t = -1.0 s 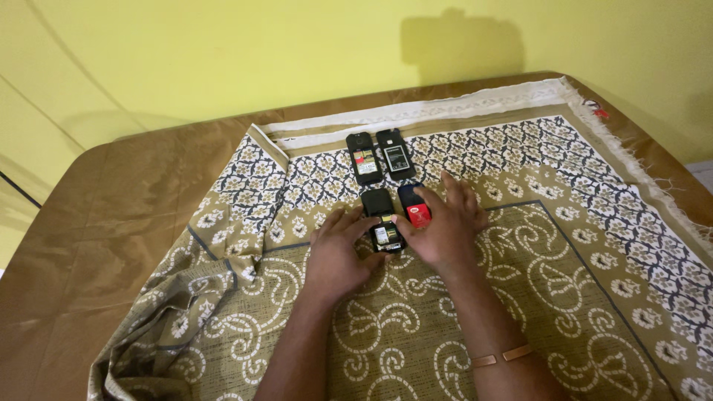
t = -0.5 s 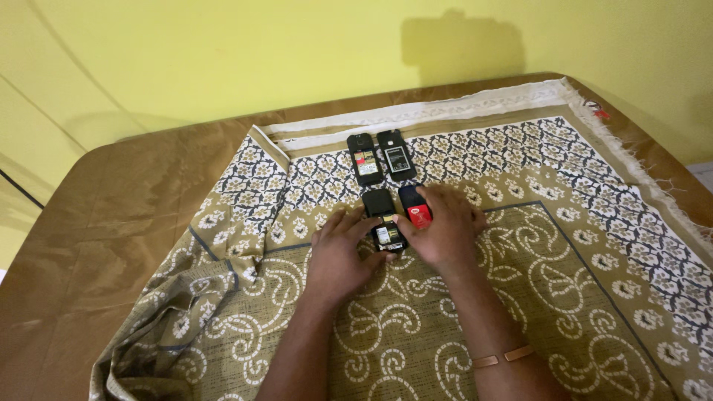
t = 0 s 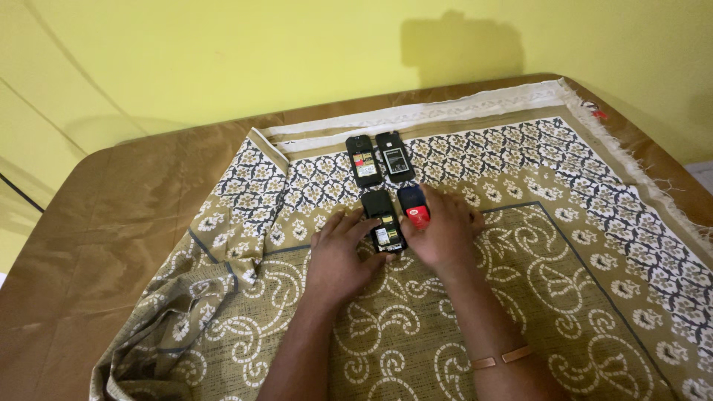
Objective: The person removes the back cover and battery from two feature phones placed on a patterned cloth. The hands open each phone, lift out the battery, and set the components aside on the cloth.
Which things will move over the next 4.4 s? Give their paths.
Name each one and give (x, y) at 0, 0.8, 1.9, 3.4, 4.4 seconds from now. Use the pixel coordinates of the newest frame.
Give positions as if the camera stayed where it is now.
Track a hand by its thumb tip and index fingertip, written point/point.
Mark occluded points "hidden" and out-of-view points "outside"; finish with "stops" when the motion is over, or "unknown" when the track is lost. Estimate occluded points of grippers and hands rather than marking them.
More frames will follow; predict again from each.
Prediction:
left hand: (394, 260)/(374, 222) (393, 260)/(375, 220) (392, 261)/(377, 233) stops

